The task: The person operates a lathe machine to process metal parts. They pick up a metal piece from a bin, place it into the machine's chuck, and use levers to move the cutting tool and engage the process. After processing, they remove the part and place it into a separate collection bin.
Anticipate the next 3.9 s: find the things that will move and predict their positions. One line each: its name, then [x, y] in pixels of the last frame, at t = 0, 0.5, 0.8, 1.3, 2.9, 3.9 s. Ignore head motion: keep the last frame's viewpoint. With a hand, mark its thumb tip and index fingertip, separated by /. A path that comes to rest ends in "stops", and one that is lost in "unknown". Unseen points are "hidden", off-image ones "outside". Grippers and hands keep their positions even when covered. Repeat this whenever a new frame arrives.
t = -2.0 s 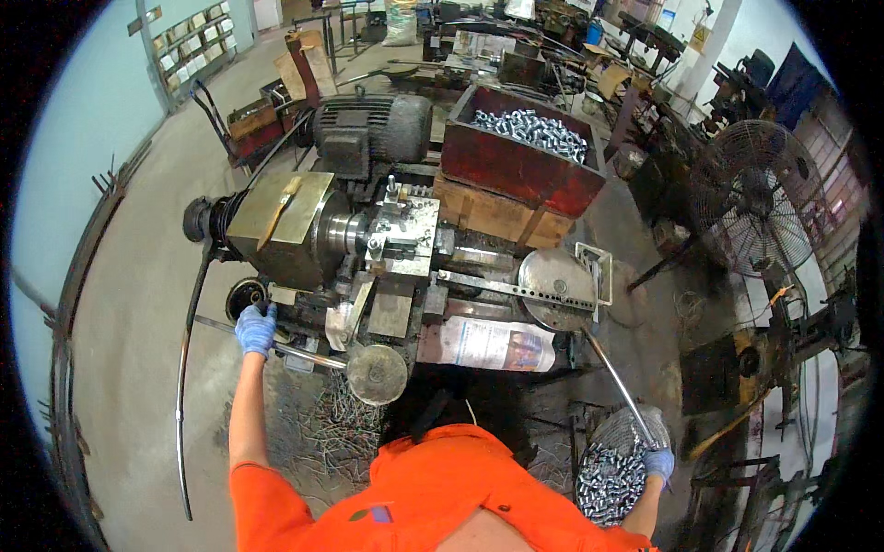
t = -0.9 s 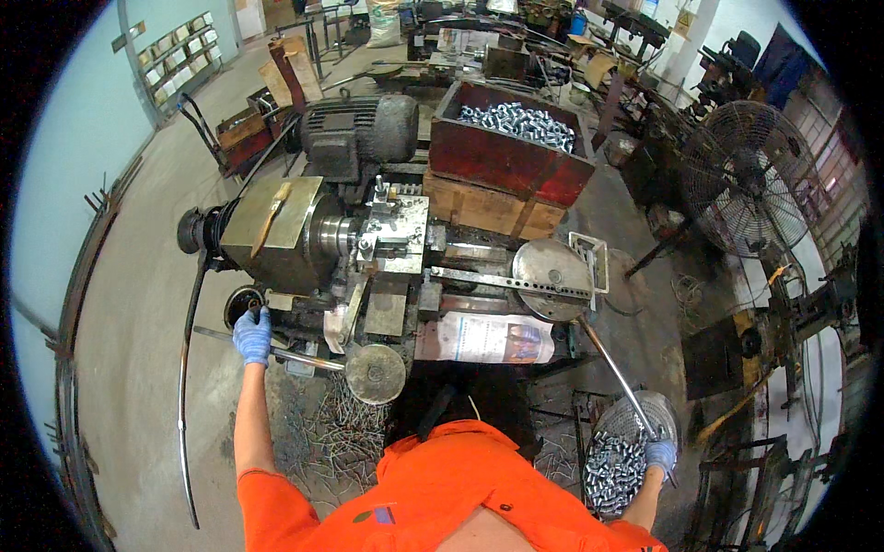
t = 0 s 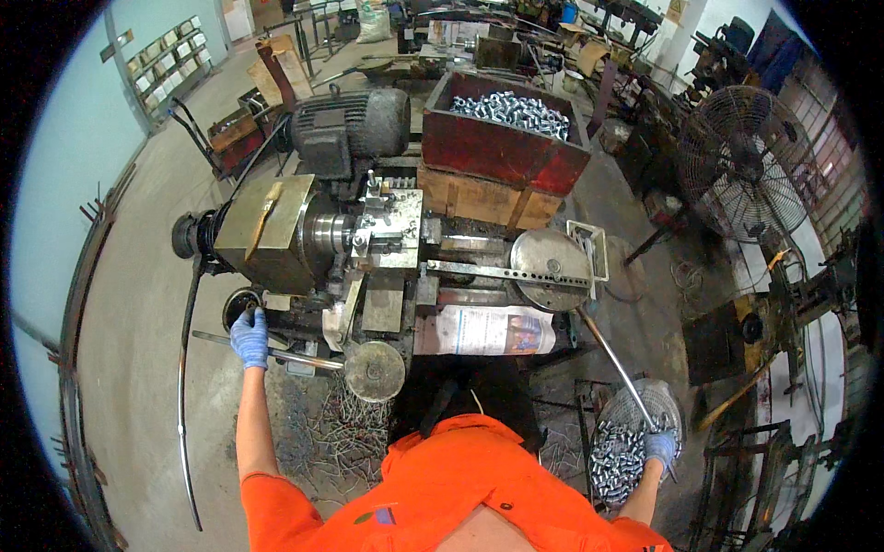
straight steel feed lever: [622, 373] [620, 373] [618, 374] [619, 376] [644, 269] [644, 269]
left hand: [258, 309]/[255, 309] [257, 308]/[253, 307] [258, 308]/[253, 308] [258, 310]/[255, 310] [302, 361]/[299, 364] [269, 375]/[268, 375]
right hand: [653, 436]/[660, 438] [648, 438]/[657, 442] [648, 440]/[656, 443] [643, 444]/[655, 444] [590, 337]/[600, 335] [376, 274]/[388, 279]

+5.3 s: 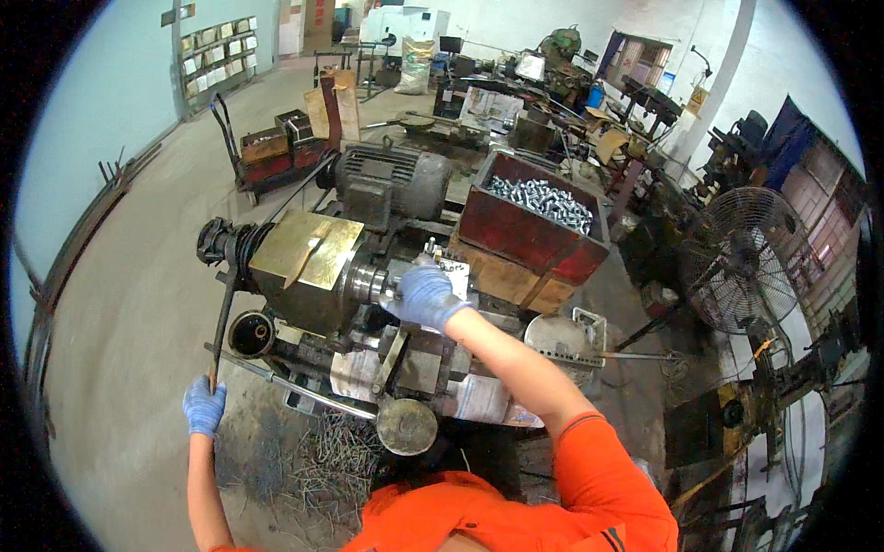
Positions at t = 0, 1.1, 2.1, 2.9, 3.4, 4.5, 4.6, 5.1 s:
long bent chuck lever: [213, 379] hidden hidden [214, 419] [214, 419] [211, 394] [210, 397] [208, 407]
small shiny metal part: hidden hidden [590, 497] [488, 392] [456, 393] [388, 288] [389, 288] hidden
left hand: [221, 385]/[208, 386] [238, 366]/[234, 372] [218, 368]/[218, 376] [465, 383]/[488, 389] [458, 384]/[441, 392] [201, 429]/[199, 427] [207, 430]/[206, 428] [213, 462]/[205, 463]
right hand: [382, 297]/[403, 287] [622, 494]/[625, 503] [588, 494]/[600, 496] [483, 420]/[483, 405] [448, 419]/[452, 397] [378, 304]/[399, 296] [379, 306]/[395, 285] [368, 313]/[391, 295]

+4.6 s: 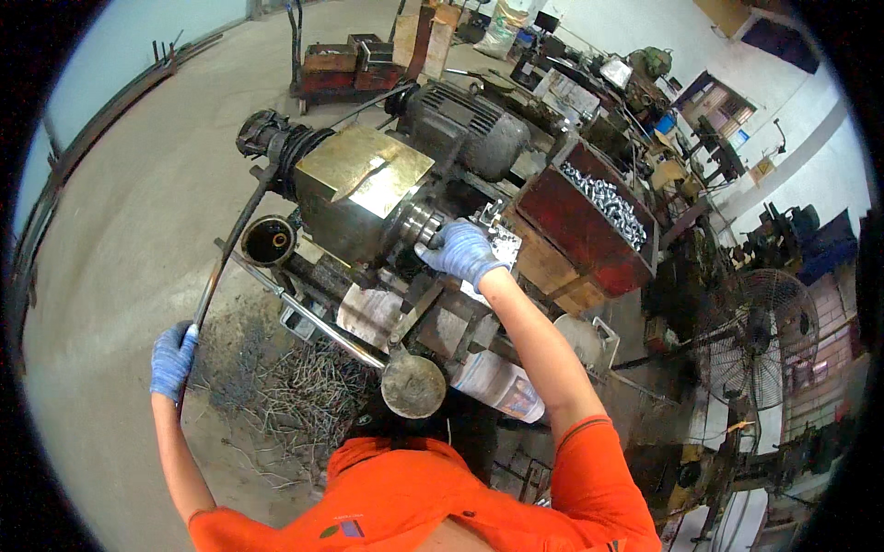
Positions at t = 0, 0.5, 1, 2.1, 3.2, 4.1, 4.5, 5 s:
straight steel feed lever: [642, 386] [642, 386] [642, 386] [635, 388] [586, 464] stops
long bent chuck lever: [207, 295] [200, 305] [168, 255] [174, 283] stops
left hand: [193, 330]/[191, 327] [188, 364]/[179, 363] [136, 301]/[135, 291] [247, 283]/[244, 276] [297, 254]/[284, 252] [295, 255]/[286, 253] [290, 253]/[284, 249] [287, 250]/[282, 249]
right hand: [421, 250]/[443, 234] [409, 253]/[437, 242] [413, 247]/[440, 249] [622, 398]/[638, 385] [586, 524]/[591, 525] [584, 523]/[590, 526] [579, 523]/[585, 529] [575, 525]/[582, 532]

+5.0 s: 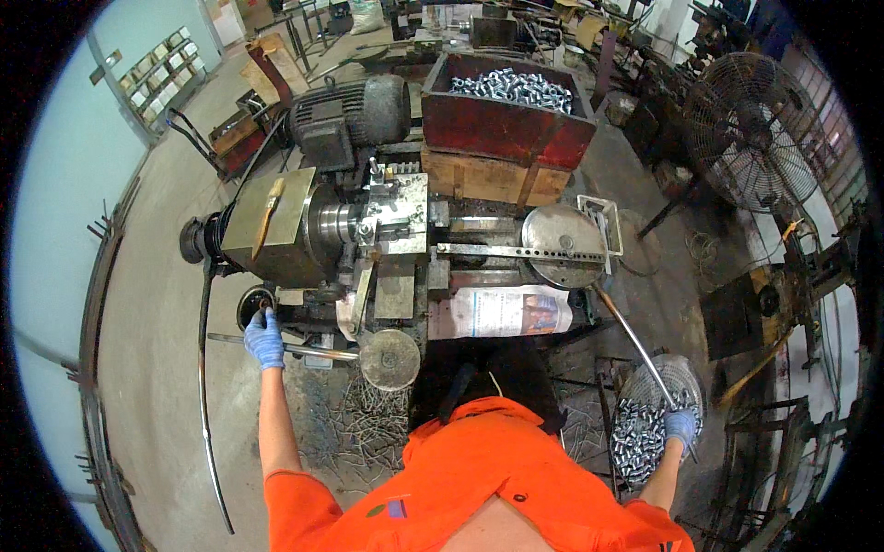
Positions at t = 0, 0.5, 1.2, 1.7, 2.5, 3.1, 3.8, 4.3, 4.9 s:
straight steel feed lever: [639, 346] [639, 350] [637, 350] [640, 324] [660, 252] stops
long bent chuck lever: [202, 388] [202, 388] [202, 388] [202, 388] [202, 388] [202, 388] [231, 399] [228, 391] [191, 387]
left hand: [269, 309]/[267, 311] [268, 309]/[266, 310] [266, 311]/[263, 310] [269, 318]/[268, 321] [308, 366]/[298, 365] [320, 364]/[314, 362] [247, 393]/[237, 400] [246, 386]/[228, 389] [244, 255]/[216, 243]
right hand: [669, 413]/[681, 416] [668, 416]/[678, 421] [665, 417]/[675, 422] [652, 335]/[662, 336] [621, 312]/[636, 311] [587, 256]/[597, 254] [344, 241]/[367, 225] [342, 234]/[364, 221] [471, 155]/[484, 131]

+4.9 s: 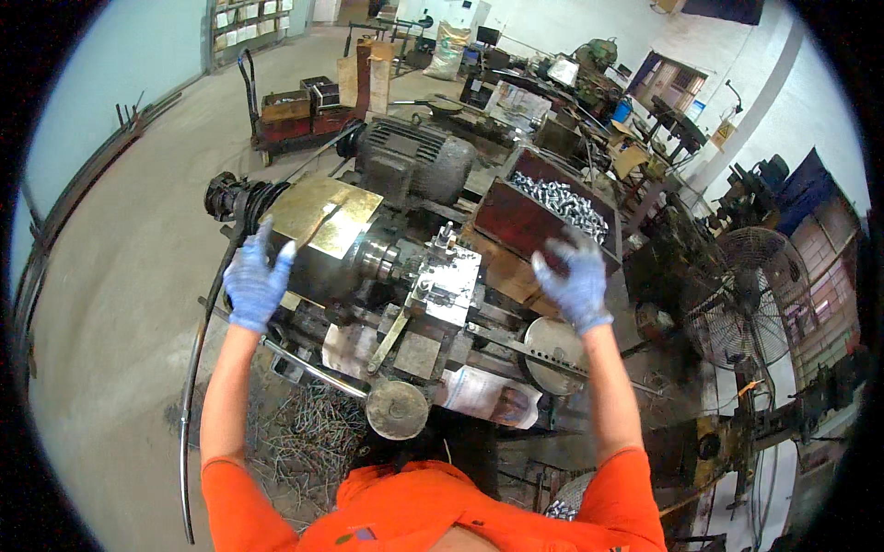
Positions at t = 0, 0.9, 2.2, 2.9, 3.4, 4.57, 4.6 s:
long bent chuck lever: [193, 368] [193, 368] [193, 368] [193, 368] [197, 358] [208, 330] [206, 332]
wooden-handled brush: [320, 224] [361, 309] hidden [320, 218] stops
small shiny metal part: hidden hidden [563, 517] [489, 329] [409, 272] hidden hidden
left hand: [292, 247]/[268, 217] [371, 311]/[369, 306] [228, 240]/[228, 243] [171, 315]/[164, 299] [199, 388]/[189, 378] [183, 419]/[176, 419] [183, 424]/[176, 426]
right hand: [537, 261]/[552, 245] [539, 391]/[547, 385] [560, 517]/[571, 522] [492, 345]/[499, 320] [394, 296]/[414, 282] [360, 281]/[381, 272] [360, 281]/[382, 272]

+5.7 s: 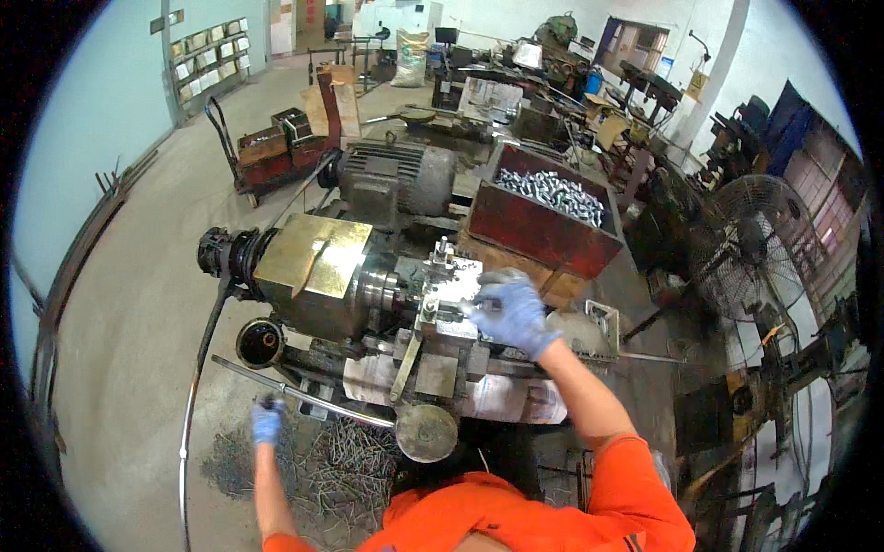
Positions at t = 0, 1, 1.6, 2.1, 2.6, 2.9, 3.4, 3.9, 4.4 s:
straight steel feed lever: [651, 357] [653, 369] [632, 432] [630, 431] [629, 433] [628, 435] [622, 436] [621, 441] [617, 441]
left hand: [280, 400]/[278, 400] [276, 356]/[271, 354] [291, 354]/[282, 356] [289, 352]/[279, 354] stops
right hand: [463, 309]/[476, 302] [639, 369]/[650, 366] [656, 483]/[664, 485] [655, 486]/[662, 487] [651, 489]/[660, 489] [649, 489]/[657, 492] [648, 488]/[654, 491] [643, 497]/[650, 500] [640, 498]/[647, 502]

